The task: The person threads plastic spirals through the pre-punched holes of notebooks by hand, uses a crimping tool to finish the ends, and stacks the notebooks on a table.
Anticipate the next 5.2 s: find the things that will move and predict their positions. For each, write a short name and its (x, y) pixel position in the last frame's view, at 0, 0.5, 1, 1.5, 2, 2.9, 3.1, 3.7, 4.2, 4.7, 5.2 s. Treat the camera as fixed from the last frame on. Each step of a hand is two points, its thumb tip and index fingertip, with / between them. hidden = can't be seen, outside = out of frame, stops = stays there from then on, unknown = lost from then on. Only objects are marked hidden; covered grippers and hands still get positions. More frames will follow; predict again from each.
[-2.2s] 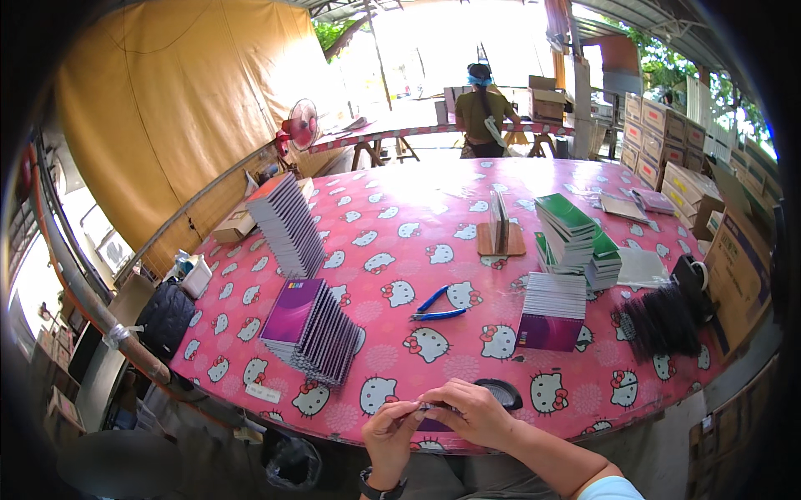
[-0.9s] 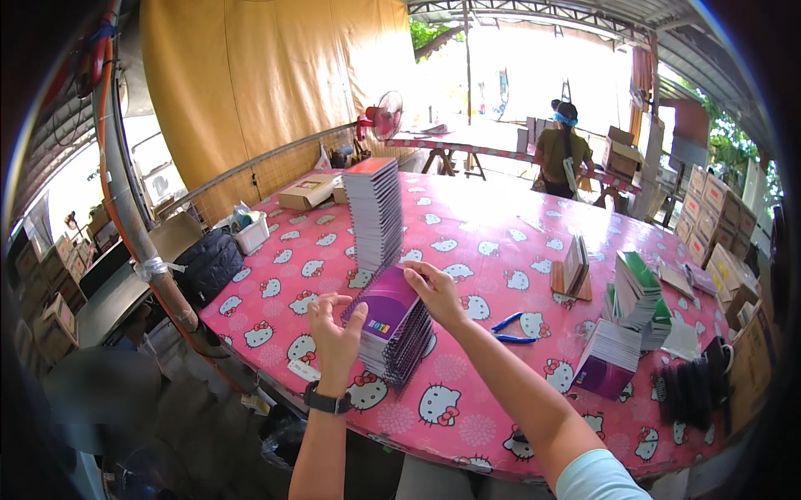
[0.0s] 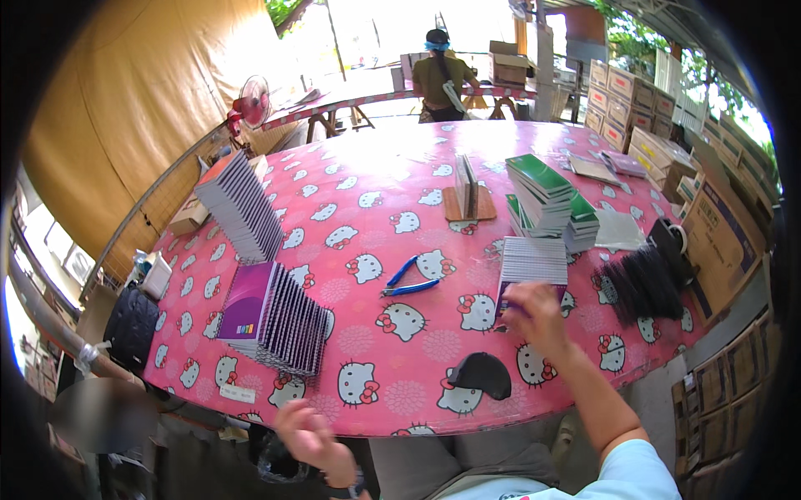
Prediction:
purple notebook: (516, 297) (519, 307) (459, 377) (454, 381) (430, 399) (409, 404) stops
black curved rubber pad: (482, 374) (422, 348) (418, 342) (418, 342) (418, 342) (418, 342) (418, 342) (418, 342) (418, 342) (401, 355) (476, 396)
black plastic spiral: hidden hidden hidden hidden (600, 285) (481, 382) (481, 382) (480, 387) (485, 391) (483, 404) (484, 408)
left hand: (315, 414)/(308, 411) (460, 372)/(466, 352) (450, 376)/(449, 372) (457, 388)/(471, 371) (435, 404)/(451, 387) (430, 407)/(435, 395) (429, 409)/(436, 394) (433, 401)/(433, 390) (446, 405)/(440, 390) (456, 407)/(445, 396) (433, 410)/(416, 400)
right hand: (505, 321)/(507, 293) (528, 313)/(530, 303) (489, 365)/(489, 357) (522, 327)/(518, 325) (594, 293)/(599, 281) (471, 392)/(463, 382) (472, 393)/(462, 384) (466, 393)/(458, 382) (454, 377)/(436, 358) (422, 379)/(397, 347) (499, 401)/(474, 396)

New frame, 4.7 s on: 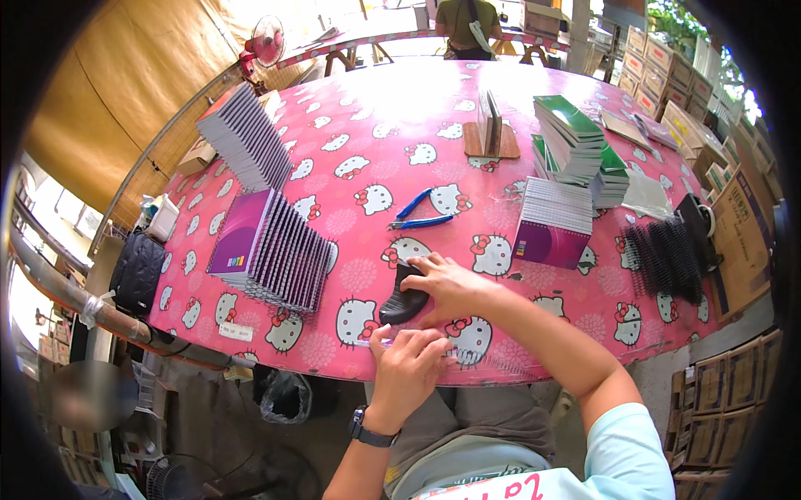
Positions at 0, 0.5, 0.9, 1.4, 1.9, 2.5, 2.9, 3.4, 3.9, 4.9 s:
purple notebook: (403, 343) (405, 347) (399, 349) (422, 350) (434, 348) (392, 366) (331, 357) (248, 228) (240, 228) (240, 228)
purple notebook: (549, 245) (549, 245) (549, 245) (549, 245) (549, 245) (549, 245) (549, 245) (549, 245) (549, 245) (433, 347)
black curved rubber pad: (405, 295) (485, 349) (477, 324) (459, 332) (449, 295) stops
black plastic spiral: (488, 359) (489, 363) (461, 346) (436, 336) (441, 332) (404, 352) (344, 340) hidden hidden hidden
left hand: (458, 358)/(448, 345) (434, 358)/(417, 346) (425, 340)/(379, 309) (421, 344)/(402, 331) (424, 340)/(407, 325) (410, 355)/(392, 349) (370, 342)/(333, 319) (230, 236)/(215, 234) (196, 278)/(198, 254) (421, 356)/(415, 343)
right hand: (426, 323)/(402, 286) (506, 359)/(479, 348) (490, 344)/(467, 329) (480, 353)/(449, 338) (454, 334)/(444, 297) (397, 363)/(400, 342) (355, 329)/(349, 322) (286, 175)/(283, 176) (315, 194)/(318, 173) (472, 346)/(475, 340)

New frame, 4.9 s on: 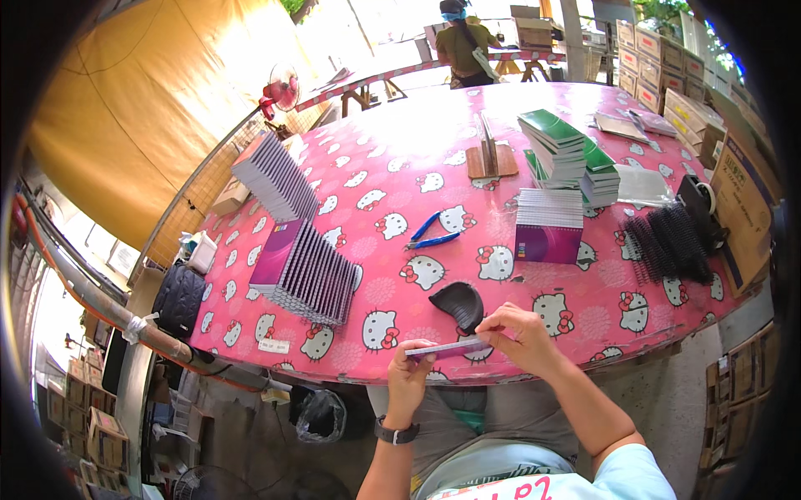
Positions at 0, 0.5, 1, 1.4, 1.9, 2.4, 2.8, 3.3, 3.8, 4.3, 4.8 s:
purple notebook: (448, 349) (447, 347) (442, 344) (435, 345) (435, 348) (435, 345) (434, 345) (435, 344) (430, 342) (432, 341) (456, 347)
black curved rubber pad: (459, 304) (459, 304) (459, 304) (459, 304) (459, 304) (459, 304) (459, 304) (461, 309) (491, 326) (488, 322) (467, 321)
black plastic spiral: hidden hidden (630, 240) (506, 326) (507, 333) (502, 338) (502, 341) (506, 357) (508, 346) (479, 338) (477, 340)
left hand: (436, 355)/(430, 345) (448, 351)/(457, 339) (448, 352)/(458, 339) (454, 350)/(454, 342) (453, 353)/(452, 346) (455, 349)/(451, 341) (475, 354)/(472, 335) (479, 355)/(472, 339) (450, 352)/(437, 336) (440, 334)/(412, 316) (443, 344)/(428, 334)
right hand: (476, 339)/(478, 334) (486, 318)/(485, 307) (623, 240)/(628, 231) (499, 337)/(489, 323) (499, 342)/(486, 335) (492, 346)/(479, 330) (489, 340)/(473, 323) (482, 332)/(456, 309) (500, 339)/(478, 328) (491, 332)/(475, 324) (467, 327)/(463, 319)

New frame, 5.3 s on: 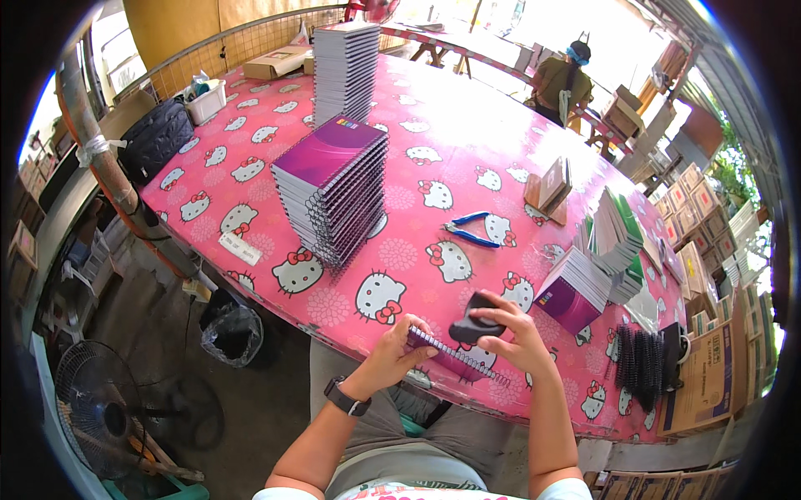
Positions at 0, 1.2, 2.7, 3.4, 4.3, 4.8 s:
purple notebook: (444, 355) (403, 313) (336, 146) stops
purple notebook: (567, 307) (567, 307) (567, 306) (463, 351) (441, 347) (441, 349)
black plastic spiral: (461, 356) (395, 301) hidden hidden hidden hidden
black plastic spiral: hidden hidden hidden hidden (615, 336) (502, 365)
left hand: (434, 351)/(425, 332) (408, 322)/(381, 276) (366, 179)/(347, 138) (432, 349)/(433, 332) (442, 362)/(462, 354) (455, 362)/(458, 353)
right hand: (475, 346)/(475, 316) (420, 309)/(418, 296) (564, 310)/(574, 292) (482, 353)/(481, 344) (603, 343)/(610, 325) (488, 368)/(488, 354)

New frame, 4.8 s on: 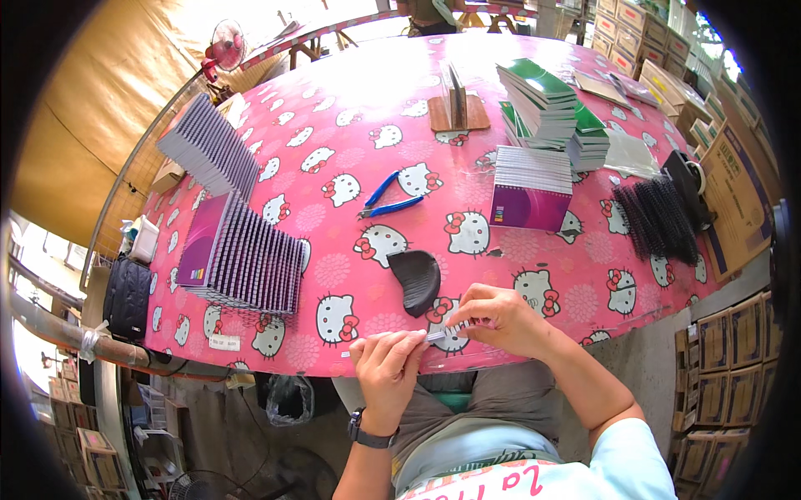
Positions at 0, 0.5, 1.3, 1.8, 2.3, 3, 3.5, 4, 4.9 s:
purple notebook: (398, 343) (391, 345) (378, 329) (373, 359) (379, 343) (399, 343) (395, 344) (384, 346) (381, 372)
black curved rubber pad: (416, 279) (416, 279) (452, 304) (444, 315) (458, 327) (439, 319) (415, 328) (408, 289) (408, 289)
black plastic spiral: (473, 324) (469, 332) (461, 329) (461, 347) (474, 341) (436, 332) (431, 336) (394, 334) (399, 359)
left hand: (425, 344)/(419, 336) (443, 350)/(436, 339) (440, 365)/(416, 339) (406, 381)/(410, 364) (409, 345)/(400, 336) (399, 339)/(369, 320) (399, 339)/(374, 327) (416, 342)/(391, 329) (399, 362)/(384, 356)
right hand: (460, 334)/(450, 321) (450, 337)/(433, 316) (469, 314)/(445, 298) (471, 321)/(444, 307) (494, 314)/(451, 322) (456, 328)/(440, 314) (434, 338)/(420, 321) (401, 397)/(392, 324) (387, 374)/(389, 355)

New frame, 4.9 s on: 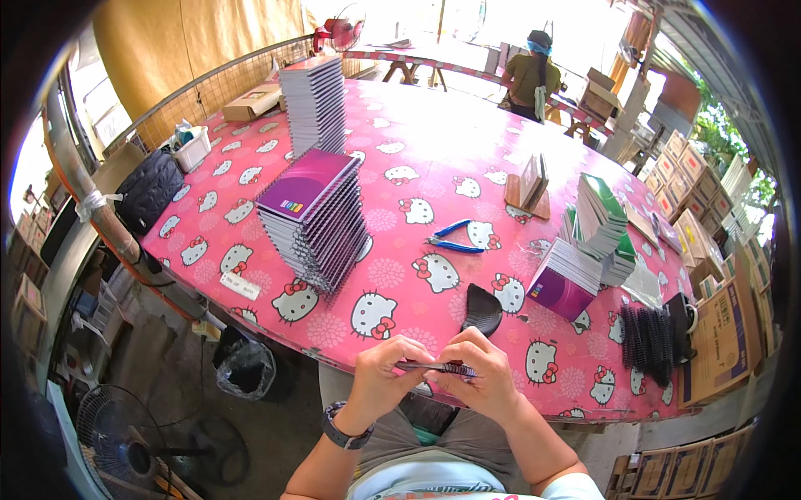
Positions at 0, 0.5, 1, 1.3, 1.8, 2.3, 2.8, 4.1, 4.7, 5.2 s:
purple notebook: (432, 369) (412, 359) (310, 162) (311, 186) (303, 180) stops
purple notebook: (559, 292) (559, 292) (559, 292) (559, 292) (559, 292) (554, 287) (475, 346) (452, 346) (446, 351) (447, 351)
black plastic spiral: (441, 366) (411, 353) hidden hidden hidden hidden hidden hidden hidden hidden
black plastic spiral: hidden hidden hidden hidden hidden hidden hidden (630, 319) (509, 361) (506, 372)
left hand: (433, 371)/(425, 359) (423, 361)/(408, 332) (277, 177)/(269, 169) (257, 179)/(279, 176) (223, 217)/(227, 197) (328, 336)/(337, 332) (441, 349)/(438, 332) (448, 357)/(472, 344) (445, 365)/(467, 356) (446, 363)/(467, 354)
right hand: (429, 375)/(440, 358) (422, 357)/(429, 345) (365, 132)/(370, 135) (353, 149)/(340, 151) (384, 187)/(386, 161) (565, 286)/(570, 271) (500, 351)/(503, 340) (633, 312)/(629, 312) (496, 369)/(492, 355) (493, 374)/(489, 362)

